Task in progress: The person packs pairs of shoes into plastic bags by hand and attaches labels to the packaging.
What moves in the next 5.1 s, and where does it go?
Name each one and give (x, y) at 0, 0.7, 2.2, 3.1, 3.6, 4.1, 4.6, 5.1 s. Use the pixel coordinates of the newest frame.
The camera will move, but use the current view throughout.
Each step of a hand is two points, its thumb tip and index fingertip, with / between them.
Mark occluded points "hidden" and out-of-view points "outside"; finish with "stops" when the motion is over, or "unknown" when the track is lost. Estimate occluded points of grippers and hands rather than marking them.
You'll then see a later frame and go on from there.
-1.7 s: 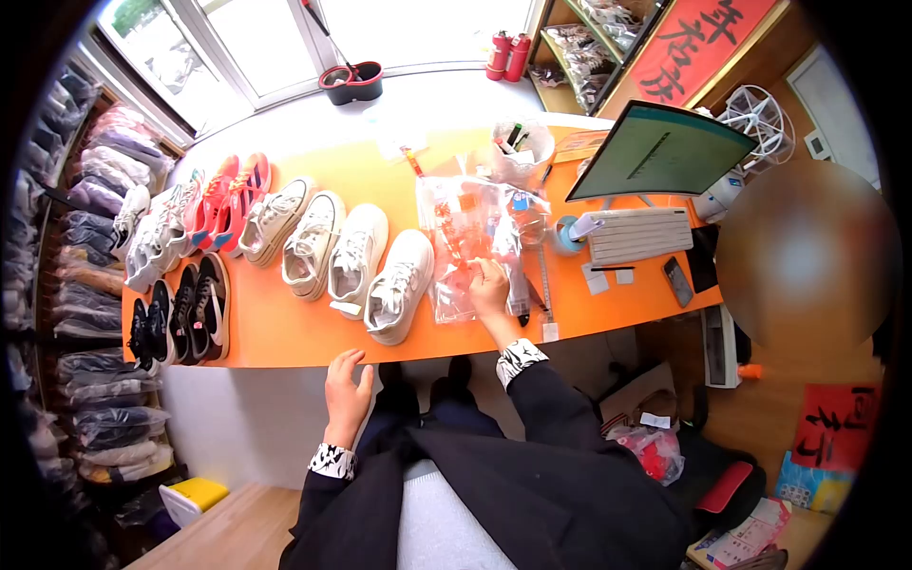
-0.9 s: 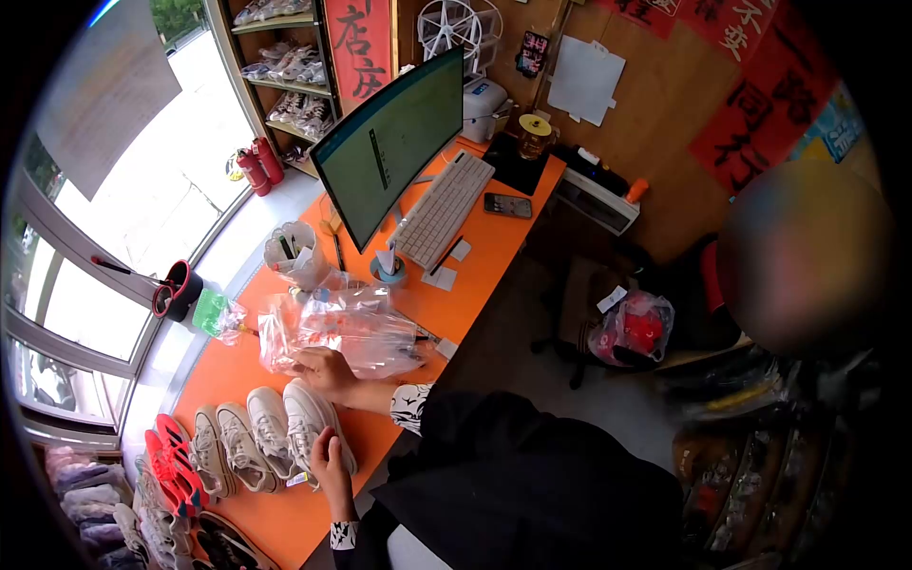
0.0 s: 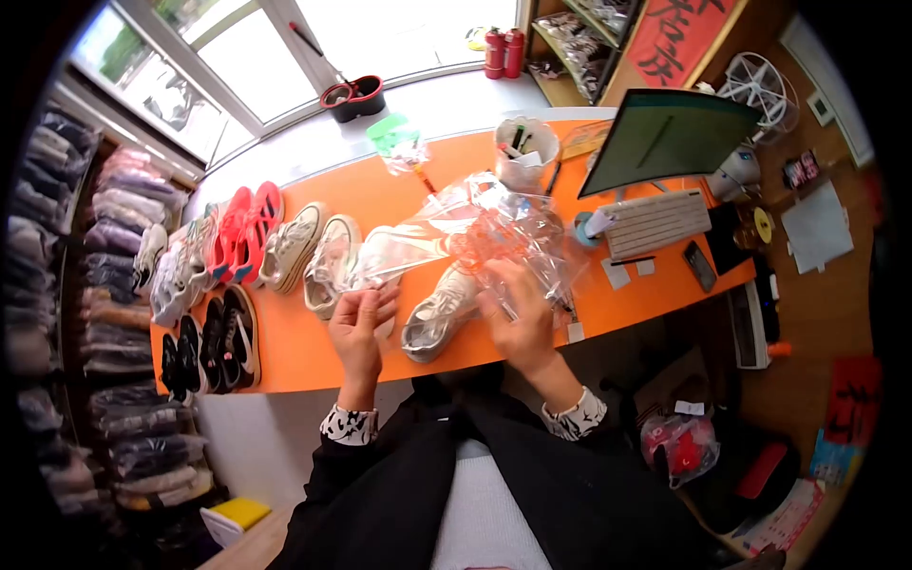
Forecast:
pair of white sneakers: (413, 292) (413, 292) (413, 292) (428, 293) (342, 350) (356, 398) (395, 347) (401, 314)
clear plastic bag: (449, 249) (380, 296) (419, 278) (467, 286) (428, 284) (425, 274) (418, 273) (404, 281)
left hand: (369, 295)/(377, 294) (368, 345)/(374, 336) (456, 315)/(434, 274) (419, 314)/(407, 311) (307, 374)/(307, 369) (298, 410)/(290, 406) (360, 377)/(360, 375) (383, 365)/(376, 366)
right hand: (482, 300)/(493, 264) (409, 313)/(410, 308) (412, 366)/(397, 357) (517, 296)/(518, 291) (477, 292)/(472, 284) (436, 303)/(436, 298) (416, 333)/(411, 327) (363, 383)/(360, 376)

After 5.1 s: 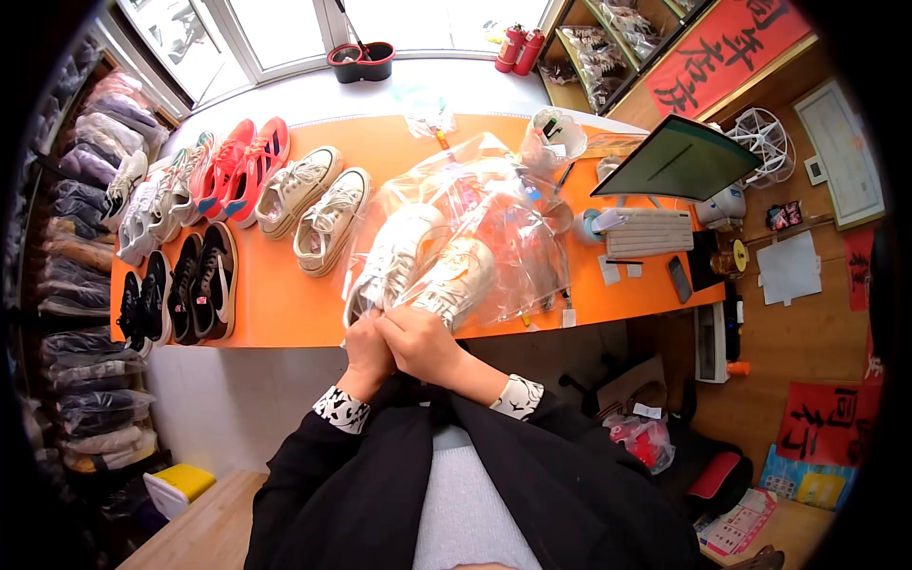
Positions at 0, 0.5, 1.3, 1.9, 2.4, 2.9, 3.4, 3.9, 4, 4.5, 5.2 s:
pair of white sneakers: (420, 274) (435, 268) (455, 263) (371, 256) (375, 259) (377, 255) (359, 243) (410, 240) (418, 235) (415, 141) (417, 161)
clear plastic bag: (449, 235) (459, 224) (474, 226) (391, 234) (377, 229) (385, 238) (365, 243) (412, 231) (423, 231) (417, 166) (421, 180)
clear plastic bag: hidden hidden hidden (512, 241) (512, 241) (512, 241) (512, 241) (512, 241) (512, 241) (512, 241) (535, 214)
left hand: (399, 324)/(390, 325) (415, 322)/(403, 308) (428, 329)/(418, 308) (339, 292)/(363, 272) (323, 269)/(364, 250) (323, 272)/(366, 251) (315, 261)/(347, 244) (378, 272)/(385, 261) (387, 268)/(391, 259) (405, 152)/(398, 152) (446, 287)/(441, 277)
right hand: (390, 338)/(388, 331) (372, 327)/(366, 321) (362, 307)/(360, 301) (383, 363)/(374, 302) (434, 299)/(431, 256) (475, 314)/(468, 305) (448, 329)/(458, 332) (453, 317)/(467, 293) (459, 332)/(459, 314) (482, 308)/(492, 290) (570, 239)/(557, 240)

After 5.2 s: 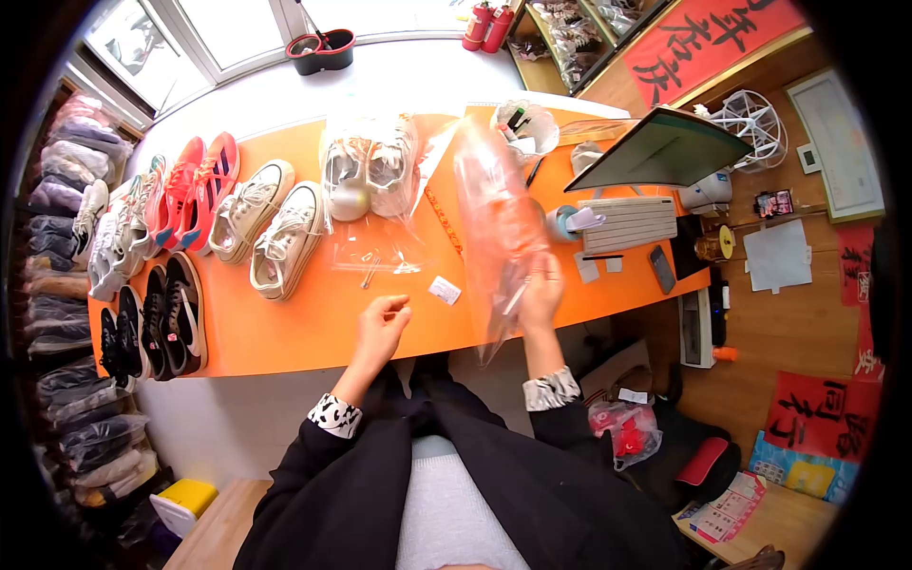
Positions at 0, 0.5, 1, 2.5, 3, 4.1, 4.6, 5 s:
clear plastic bag: (499, 228) (467, 268) (434, 282) (506, 272) (438, 286) (411, 290) (379, 295) (372, 298)
left hand: (407, 311)/(403, 299) (428, 285)/(429, 277) (433, 289)/(440, 288) (435, 252)/(398, 248) (377, 280)/(381, 282) (418, 352)/(420, 343) (196, 294)/(183, 282) (174, 347)/(166, 351)
right hand: (539, 253)/(525, 255) (534, 277)/(536, 267) (452, 292)/(458, 282) (507, 256)/(504, 255) (486, 254)/(487, 261) (442, 318)/(438, 313) (427, 319)/(430, 315) (438, 328)/(424, 302)

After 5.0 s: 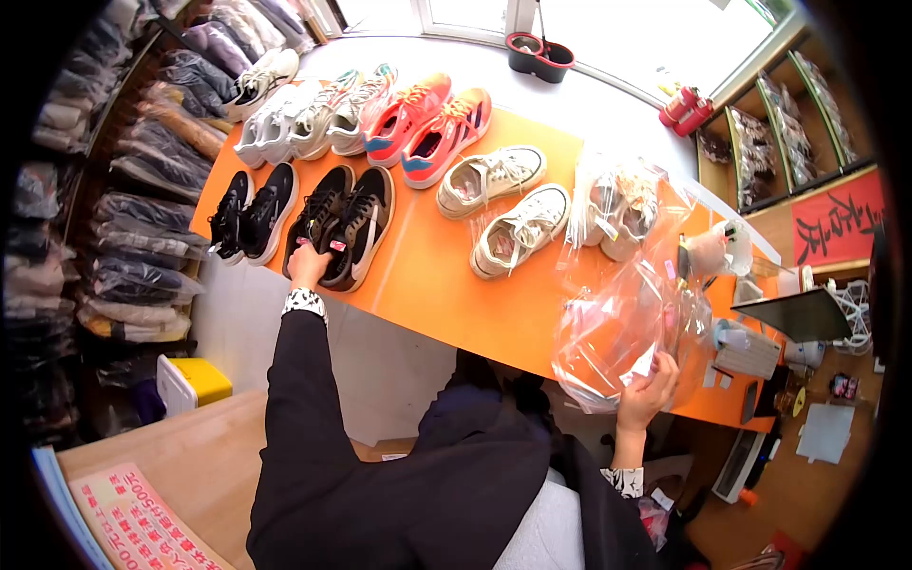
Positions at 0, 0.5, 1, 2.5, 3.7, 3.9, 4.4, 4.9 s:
pair of black and brown sneakers: (341, 225) (420, 302) (561, 374) (595, 324) (423, 284) (376, 242) stops
clear plastic bag: (616, 331) (629, 328) (680, 363) (643, 333) (433, 288) (379, 250) stops
clear plastic bag: hidden hidden hidden hidden (650, 326) (650, 326) (692, 304) (626, 301)
clear plastic bag: (687, 325) (687, 325) (687, 325) (687, 325) (687, 325) (687, 325) (692, 304) (632, 296)
left hand: (327, 255)/(312, 254) (353, 328)/(369, 305) (510, 382)/(513, 368) (545, 384)/(544, 363) (400, 317)/(380, 303) (351, 278)/(337, 270) (351, 331)/(343, 313) (643, 323)/(643, 292)
right hand: (649, 378)/(657, 354) (643, 387)/(655, 346) (646, 419)/(656, 385) (571, 445)/(563, 423) (558, 412)/(561, 400) (599, 354)/(637, 346) (694, 352)/(681, 350) (629, 354)/(627, 355)

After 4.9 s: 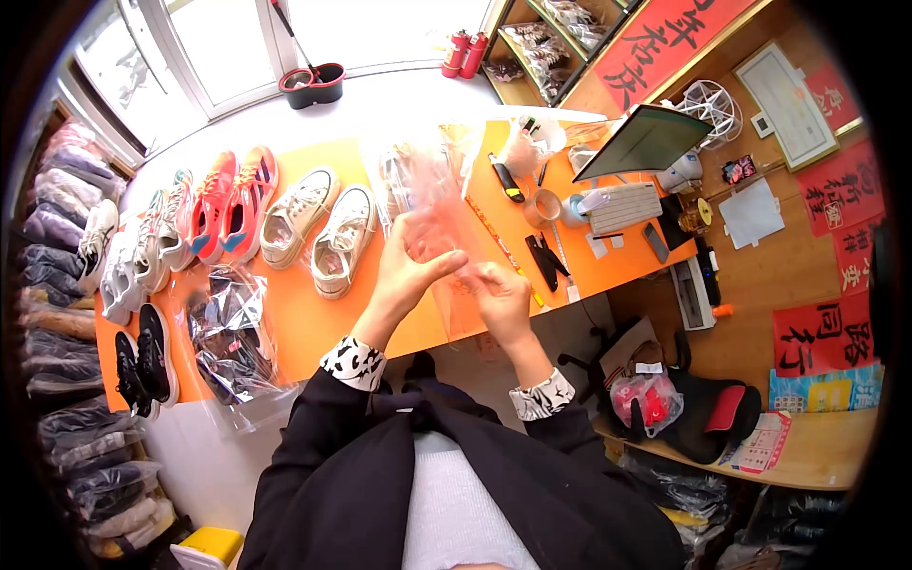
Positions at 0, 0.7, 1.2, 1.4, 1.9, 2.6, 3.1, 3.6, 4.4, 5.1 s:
clear plastic bag: (445, 235) (386, 281) (528, 259) (533, 292) (537, 333) (496, 344) (535, 381) (623, 329) (464, 303) (339, 398)
clear plastic bag: (439, 228) (350, 246) (554, 239) (601, 247) (461, 248) (455, 233) (489, 246) (455, 187) (483, 211) (483, 211)
left hand: (447, 240)/(437, 217) (317, 277)/(325, 246) (570, 232)/(583, 189) (564, 224)/(600, 182) (417, 239)/(411, 240) (385, 226)/(380, 228) (437, 234)/(432, 244) (421, 182)/(412, 192) (468, 327)/(461, 336) (292, 434)/(310, 437)
right hand: (465, 273)/(467, 275) (434, 304)/(437, 299) (575, 291)/(616, 263) (624, 284)/(629, 282) (507, 370)/(511, 368) (463, 344)/(469, 340) (544, 397)/(548, 391) (624, 369)/(637, 356) (531, 331)/(529, 311) (396, 385)/(392, 377)

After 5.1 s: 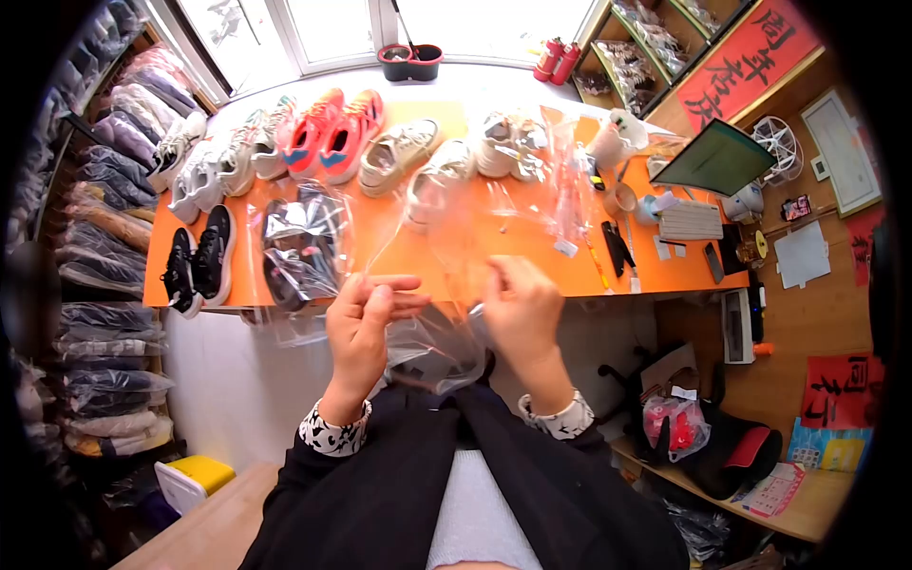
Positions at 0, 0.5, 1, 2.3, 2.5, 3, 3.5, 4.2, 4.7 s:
pair of white, teal and orange sneakers: (255, 144) (255, 144) (255, 144) (255, 144) (257, 135) (233, 116) (315, 245) (356, 216) (406, 213)
clear plastic bag: (425, 292) (333, 323) (321, 242) (463, 169) (466, 176) (444, 168) (446, 148) (451, 184) (463, 179)
left hand: (385, 287)/(401, 298) (344, 337)/(341, 309) (352, 230)/(329, 213) (247, 156)/(239, 166) (252, 154)/(247, 158) (197, 156)/(198, 156) (253, 245)/(240, 243) (314, 253)/(295, 252) (359, 257)/(349, 258)
right hand: (496, 273)/(494, 265) (323, 293)/(314, 272) (328, 334)/(303, 315) (449, 218)/(452, 199) (453, 221)/(460, 204) (454, 177)/(456, 169) (449, 158)/(455, 159) (447, 216)/(453, 220) (418, 230)/(425, 231)

